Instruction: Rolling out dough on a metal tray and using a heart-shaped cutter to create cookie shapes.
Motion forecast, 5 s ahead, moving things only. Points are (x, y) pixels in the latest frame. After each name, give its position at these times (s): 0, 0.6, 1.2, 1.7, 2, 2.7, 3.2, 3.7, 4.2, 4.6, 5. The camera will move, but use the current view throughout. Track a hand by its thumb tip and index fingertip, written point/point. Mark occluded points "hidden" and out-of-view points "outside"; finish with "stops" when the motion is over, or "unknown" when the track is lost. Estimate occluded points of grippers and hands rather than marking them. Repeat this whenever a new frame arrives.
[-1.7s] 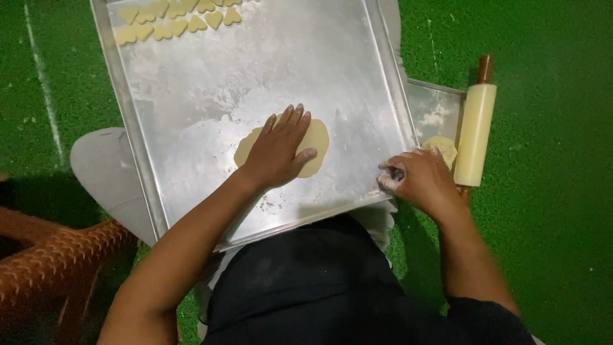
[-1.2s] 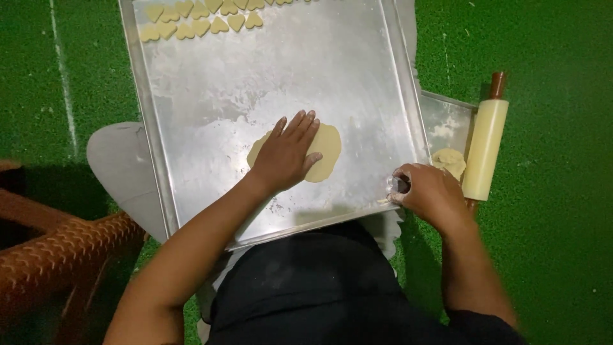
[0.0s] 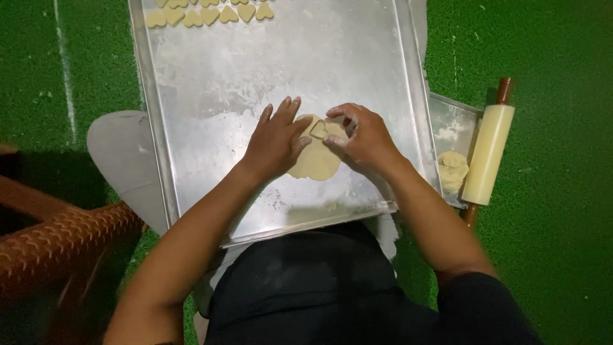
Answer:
heart-shaped metal cookie cutter: (319, 129) (337, 133) (340, 133) (341, 135) (340, 137) (339, 136) stops
left hand: (308, 138)/(310, 119) (284, 122)/(280, 103) (284, 119)/(281, 103) (283, 118)/(280, 103) (284, 118)/(281, 102) (286, 118)/(281, 99) (278, 120)/(275, 95) (178, 142)/(151, 114) (174, 133)/(131, 93) (242, 133)/(230, 114) (316, 139)/(318, 141)
right hand: (330, 140)/(329, 116) (345, 143)/(341, 121) (343, 144)/(339, 122) (341, 137)/(339, 123) (337, 138)/(338, 125) (336, 137)/(337, 122) (351, 123)/(349, 104) (420, 116)/(420, 107) (410, 145)/(410, 137) (370, 137)/(371, 125) (336, 139)/(334, 130)

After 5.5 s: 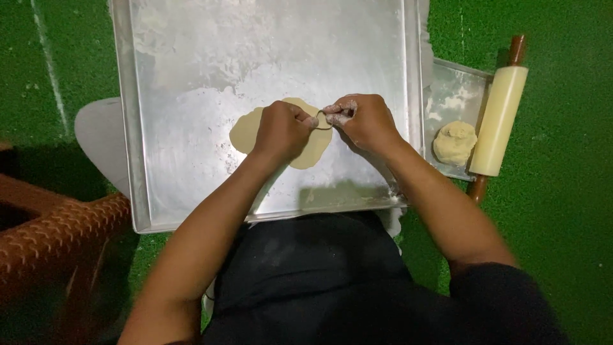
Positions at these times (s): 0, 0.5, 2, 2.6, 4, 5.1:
heart-shaped metal cookie cutter: (324, 120) (324, 119) (321, 120) (317, 122) (285, 113) (297, 110)
left hand: (308, 119)/(309, 122) (308, 121)/(309, 128) (313, 119)/(314, 130) (314, 120)/(314, 127) (281, 111)/(284, 117) (295, 110)/(294, 120)
right hand: (331, 118)/(327, 111) (327, 118)/(329, 125) (326, 123)/(329, 129) (329, 124)/(331, 127) (326, 125)/(324, 111) (324, 101)/(316, 97)

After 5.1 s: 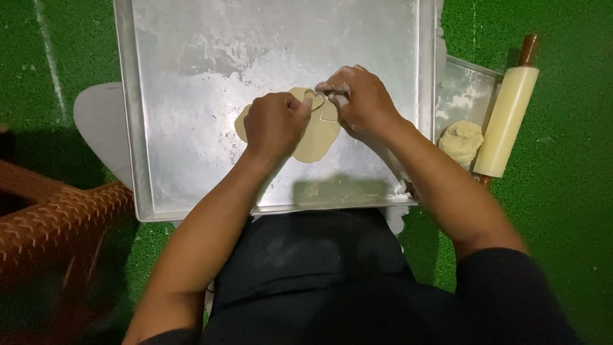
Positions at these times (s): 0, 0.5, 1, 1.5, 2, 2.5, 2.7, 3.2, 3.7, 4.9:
left hand: (304, 101)/(302, 111) (300, 97)/(298, 96) (305, 100)/(300, 119) (304, 100)/(301, 119) (309, 103)/(304, 113) (291, 112)/(290, 115) (294, 109)/(289, 115) (303, 103)/(302, 108) stops
right hand: (333, 93)/(324, 89) (325, 95)/(323, 95) (320, 93)/(321, 97) (321, 93)/(321, 95) (323, 99)/(322, 98) (328, 102)/(331, 109) (328, 100)/(332, 109) (323, 100)/(322, 100) stops

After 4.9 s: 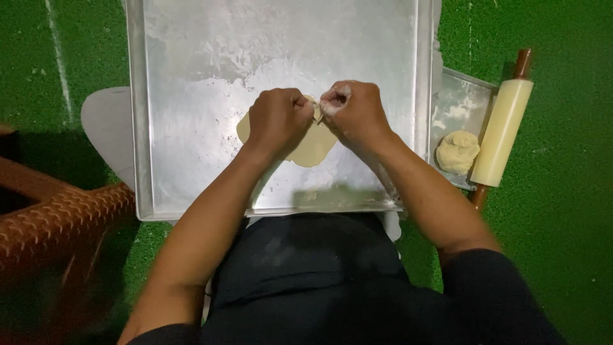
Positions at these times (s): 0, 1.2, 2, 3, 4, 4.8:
heart-shaped metal cookie cutter: (317, 111) (301, 102) (300, 102) (296, 108) stops
left hand: (303, 106)/(304, 115) (287, 90)/(289, 91) (287, 89)/(290, 105) (287, 109)/(282, 130) (287, 114)/(285, 109) (282, 113)/(284, 104)
right hand: (320, 109)/(322, 110) (316, 100)/(311, 93) (310, 102)/(307, 93) (312, 101)/(301, 93) (303, 117)/(299, 92) (299, 124)/(301, 90)

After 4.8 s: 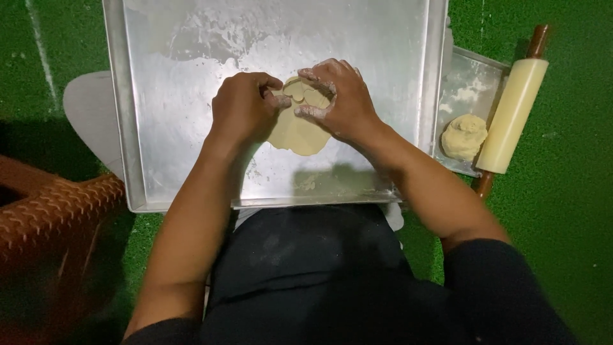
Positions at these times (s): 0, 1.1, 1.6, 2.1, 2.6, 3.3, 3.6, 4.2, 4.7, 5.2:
heart-shaped metal cookie cutter: (294, 91) (292, 90) (294, 92) (294, 92) (293, 91) (293, 89) (294, 89) (316, 81) (329, 126) (330, 124)
left hand: (280, 99)/(281, 89) (271, 99)/(262, 103) (273, 96)/(275, 107) (278, 89)/(281, 92) (280, 89)/(281, 98) (280, 89)/(282, 98) (280, 87)/(281, 95) (304, 77)/(300, 88) (316, 126)/(316, 127) (315, 115)/(321, 116)
right hand: (297, 111)/(300, 73) (296, 99)/(301, 84) (301, 78)/(303, 77) (307, 93)/(311, 100) (306, 100)/(310, 98) (302, 105)/(308, 93) (306, 103)/(312, 95) (328, 75)/(342, 92) (342, 128)/(345, 132) (345, 134)/(341, 117)

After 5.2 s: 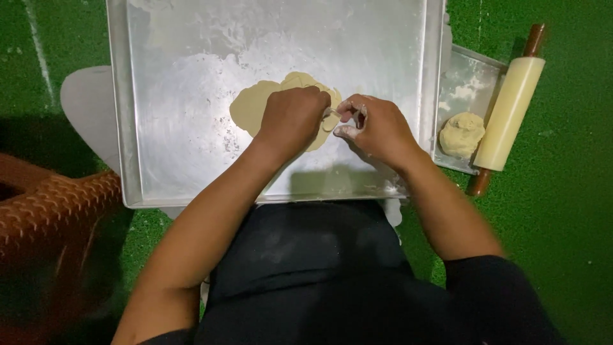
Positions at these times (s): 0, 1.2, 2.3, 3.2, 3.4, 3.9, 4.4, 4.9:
heart-shaped metal cookie cutter: (329, 121) (326, 118) (328, 119) (329, 118) (329, 118) (329, 119) (328, 118) (327, 101)
left hand: (315, 112)/(321, 113) (318, 128)/(320, 113) (313, 124)/(318, 121) (317, 122)/(318, 130) (317, 122)/(320, 130) (317, 122)/(320, 131) (314, 121)/(319, 131) (318, 113)/(321, 113)
right hand: (344, 131)/(341, 114) (340, 114)/(338, 111) (337, 113)/(336, 114) (338, 113)/(339, 120) (338, 114)/(338, 121) (338, 113)/(335, 119) (337, 112)/(335, 119) (347, 78)/(343, 82)

